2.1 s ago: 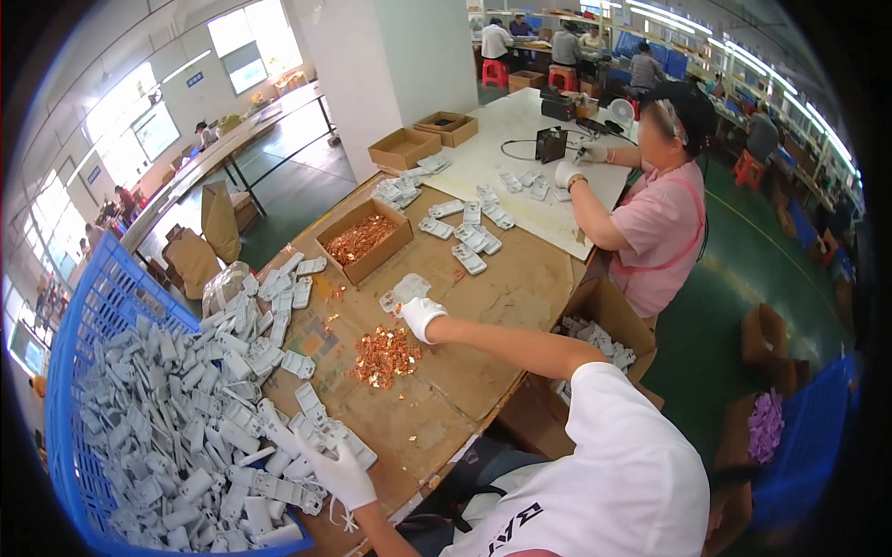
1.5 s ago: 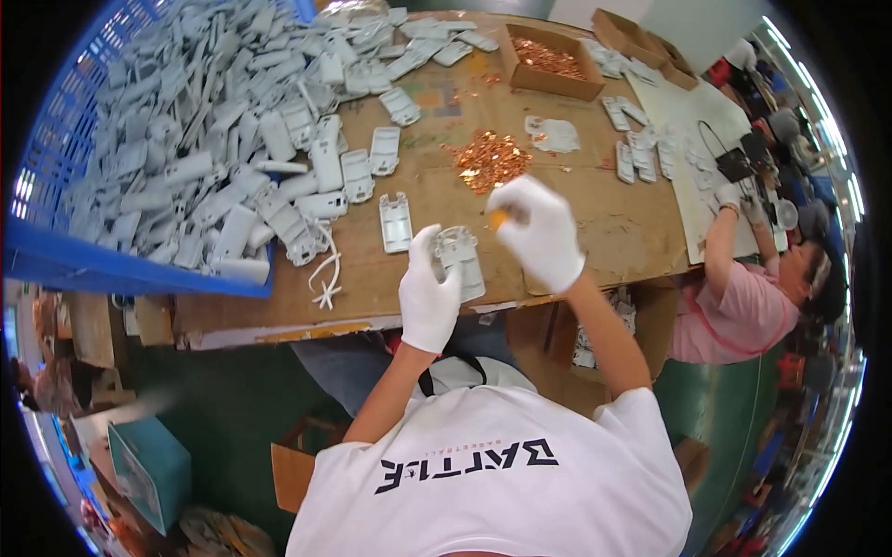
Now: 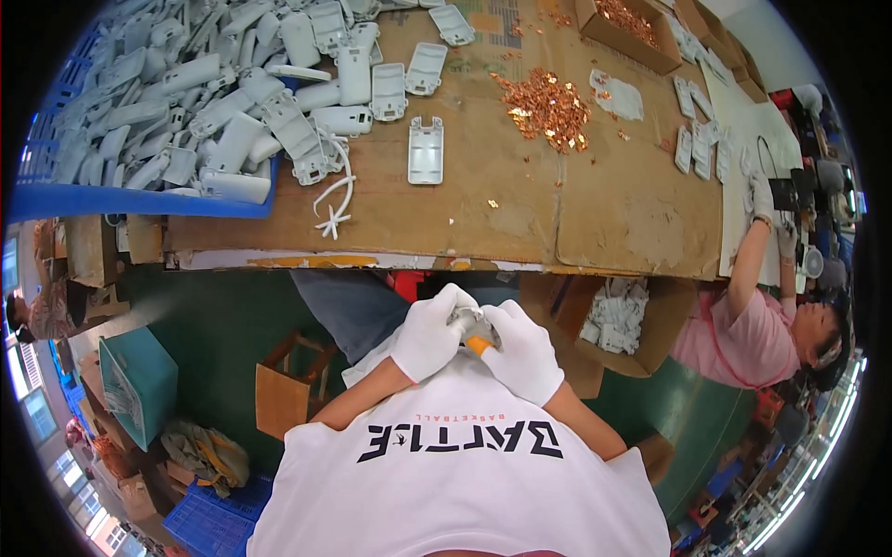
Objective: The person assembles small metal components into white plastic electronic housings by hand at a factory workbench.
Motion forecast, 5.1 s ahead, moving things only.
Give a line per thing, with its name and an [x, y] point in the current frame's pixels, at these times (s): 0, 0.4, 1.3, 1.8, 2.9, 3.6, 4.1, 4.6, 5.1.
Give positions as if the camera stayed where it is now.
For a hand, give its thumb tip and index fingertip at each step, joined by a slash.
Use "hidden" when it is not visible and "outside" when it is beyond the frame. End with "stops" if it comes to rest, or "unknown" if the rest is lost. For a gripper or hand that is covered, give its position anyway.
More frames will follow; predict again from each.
white plastic housing: [470, 326] [686, 152] [683, 151] [683, 151] [683, 151] hidden hidden hidden hidden
white plastic housing: [389, 91] [402, 84] [460, 156] [491, 268] [485, 309] [690, 147] [690, 147] [690, 147] hidden
white plastic housing: [425, 68] [425, 68] [425, 68] [425, 68] [425, 68] [395, 79] [456, 213] [480, 285] [477, 324]
left hand: [471, 314]/[470, 309] [396, 98]/[417, 81] [445, 168]/[446, 107] [481, 282]/[482, 249] [475, 289]/[477, 271] [395, 75]/[392, 57] [459, 216]/[453, 165] [476, 295]/[471, 264] [465, 328]/[474, 303]
right hand: [475, 344]/[478, 308] [661, 159]/[692, 133] [560, 158]/[561, 145] [499, 266]/[500, 249] [520, 292]/[516, 273] [590, 132]/[585, 124] [597, 146]/[591, 134] [484, 284]/[485, 271] [478, 323]/[479, 310]

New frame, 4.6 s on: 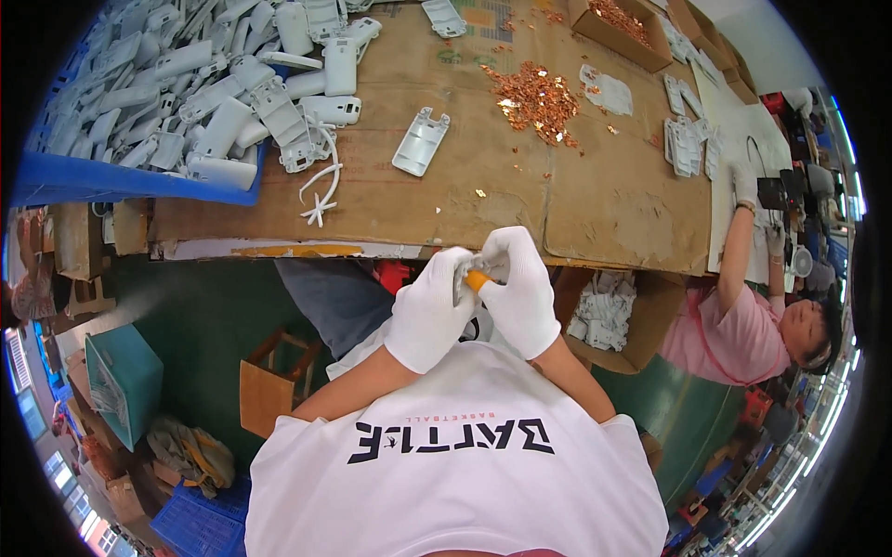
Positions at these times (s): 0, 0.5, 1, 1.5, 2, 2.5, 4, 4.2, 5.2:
white plastic housing: [471, 276] [467, 317] [457, 323] [631, 186] [661, 169] [684, 157] hidden hidden hidden
white plastic housing: hidden hidden hidden hidden hidden [424, 231] [457, 314] [459, 313] [440, 324]
left hand: [466, 285]/[462, 253] [454, 320]/[464, 295] [455, 313]/[463, 300] [382, 113]/[367, 90] [329, 57]/[326, 41] [400, 244]/[420, 184] [444, 319]/[454, 301] [444, 320]/[455, 301] [430, 323]/[430, 313]
right hand: [476, 274]/[476, 261] [467, 316]/[469, 302] [469, 329]/[463, 306] [651, 184]/[658, 162] [663, 138]/[664, 129] [600, 146]/[602, 140] [461, 316]/[468, 308] [464, 324]/[470, 312] [444, 342]/[447, 328]

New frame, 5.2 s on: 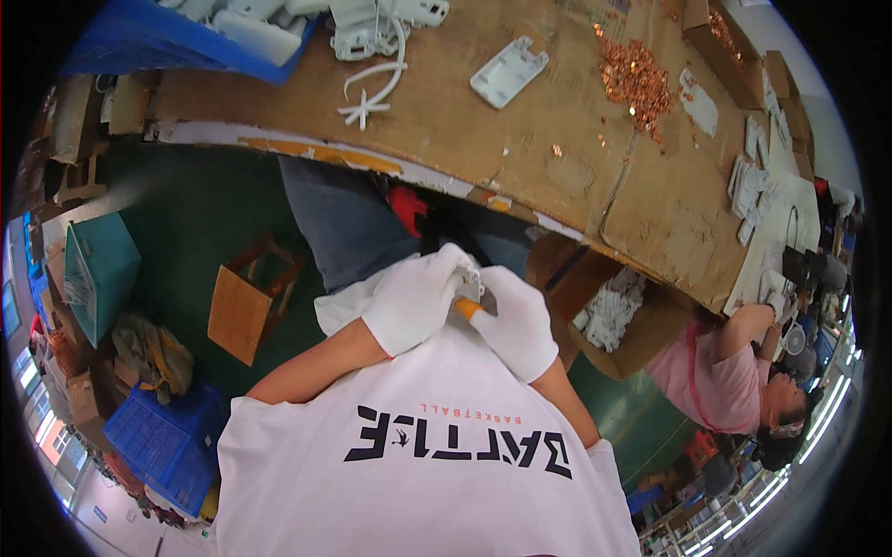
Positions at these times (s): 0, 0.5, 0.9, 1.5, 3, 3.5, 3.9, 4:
white plastic housing: [468, 284] [531, 186] [752, 206] [759, 196] hidden hidden hidden hidden
white plastic housing: hidden hidden hidden hidden [619, 126] [518, 147] [449, 180] [443, 191]
knotted white strip: [371, 88] [371, 88] [369, 88] [364, 89] [313, 231] hidden hidden hidden
left hand: [456, 280]/[459, 269] [510, 196]/[519, 152] [431, 100]/[456, 50] [415, 111]/[436, 89] [327, 223]/[329, 237] [276, 173]/[279, 164] [440, 213]/[456, 196] [437, 212]/[454, 199]
right hand: [466, 305]/[474, 290] [493, 225]/[550, 170] [732, 203]/[749, 211] [649, 72]/[647, 48] [635, 161]/[631, 143] [570, 165]/[553, 143] [502, 163]/[477, 145] [514, 149]/[491, 129]

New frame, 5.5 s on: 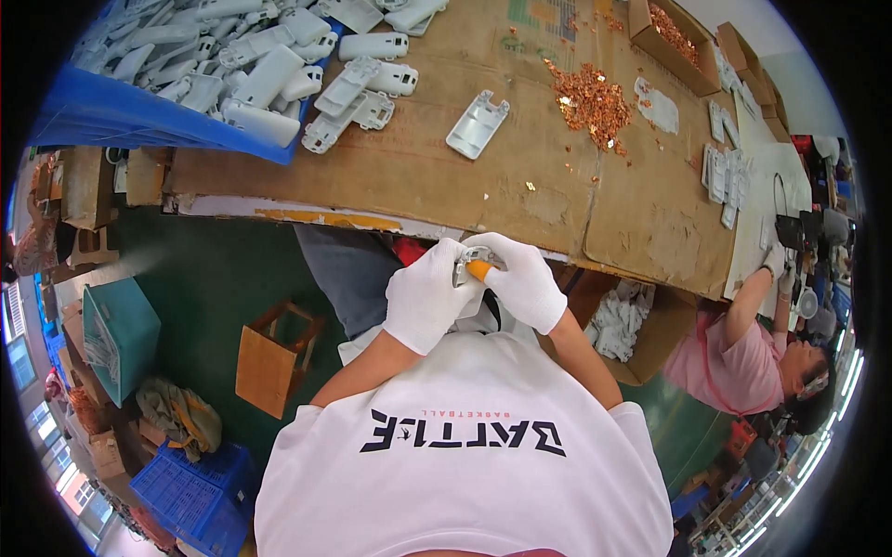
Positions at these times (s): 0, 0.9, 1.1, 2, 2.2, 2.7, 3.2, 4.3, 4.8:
white plastic housing: [474, 265] [469, 308] [458, 309] [482, 310] [478, 309] [512, 211] [740, 180] hidden hidden
white plastic housing: [347, 86] [347, 86] [347, 86] [347, 86] [347, 86] [347, 86] [355, 97] [471, 200] [487, 201]
left hand: [472, 274]/[460, 257] [471, 301]/[469, 298] [464, 306]/[457, 300] [473, 316]/[475, 294] [471, 316]/[472, 295] [518, 245]/[515, 199] [356, 110]/[350, 99] [461, 210]/[444, 136] [484, 212]/[488, 168]
right hand: [473, 267]/[467, 246] [481, 321]/[476, 290] [477, 320]/[466, 294] [491, 325]/[483, 307] [482, 320]/[486, 292] [518, 258]/[519, 204] [731, 185]/[733, 181] [614, 146]/[616, 135] [498, 211]/[499, 196]

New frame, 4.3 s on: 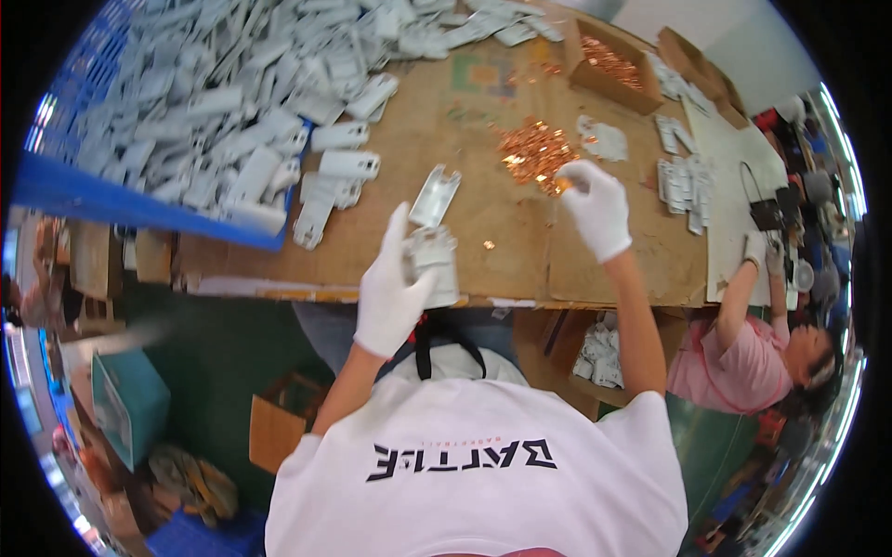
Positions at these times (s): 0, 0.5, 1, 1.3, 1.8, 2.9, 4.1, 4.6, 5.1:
white plastic housing: [433, 266] [445, 266] [468, 346] [481, 346] [460, 345] [516, 364] [423, 291] [460, 263] [461, 234]
left hand: [428, 276]/[404, 213] [446, 275]/[443, 236] [468, 359]/[467, 337] [478, 344]/[478, 333] [454, 336]/[459, 326] [506, 339]/[505, 329] [420, 280]/[437, 271] [443, 250]/[461, 238] [450, 253]/[461, 227]
right hand: [560, 189]/[560, 178] [459, 271]/[456, 259] [469, 349]/[476, 345] [478, 348]/[481, 338] [459, 346]/[461, 336] [519, 353]/[518, 330] [438, 319]/[426, 293] [451, 290]/[451, 262] [473, 257]/[480, 216]

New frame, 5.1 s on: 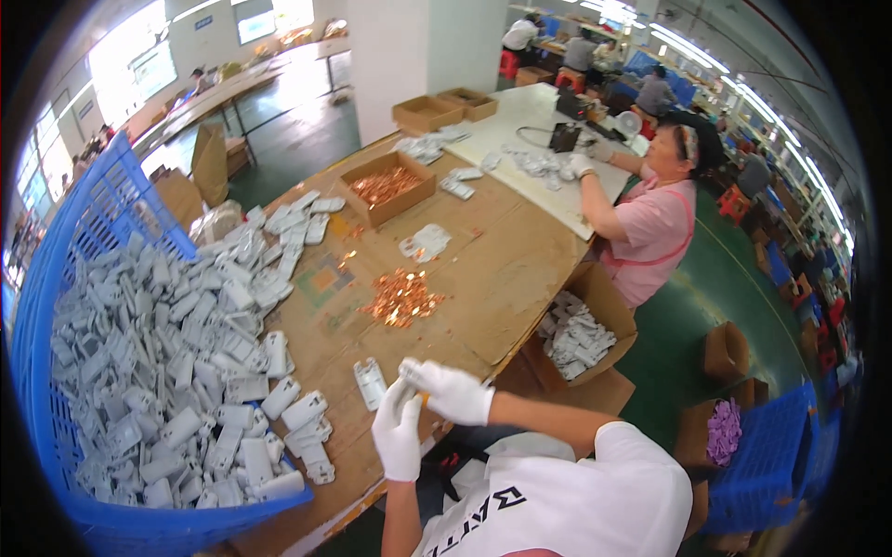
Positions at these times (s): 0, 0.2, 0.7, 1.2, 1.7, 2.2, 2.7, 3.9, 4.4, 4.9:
white plastic housing: [407, 386] [469, 263] [521, 207] [521, 207] [521, 207] [521, 207] [521, 207] [521, 207] hidden hidden
white plastic housing: [309, 436] [309, 436] [309, 436] [305, 435] [312, 421] [313, 428] [328, 411] [396, 400] [423, 441] [440, 413]
left hand: [413, 402]/[403, 382] [394, 424]/[377, 399] [360, 448]/[327, 435] [334, 454]/[327, 457] [325, 430]/[295, 416] [309, 436]/[293, 425] [327, 420]/[307, 407] [403, 408]/[374, 399] [419, 429]/[406, 431] [435, 408]/[423, 409]
right hand: [429, 390]/[407, 364] [467, 279]/[472, 263] [464, 230]/[459, 212] [418, 275]/[415, 276] [410, 269]/[411, 271] [416, 270]/[415, 272] [416, 273]/[414, 266] [411, 401]/[399, 393] [423, 421]/[414, 427] [433, 406]/[426, 408]

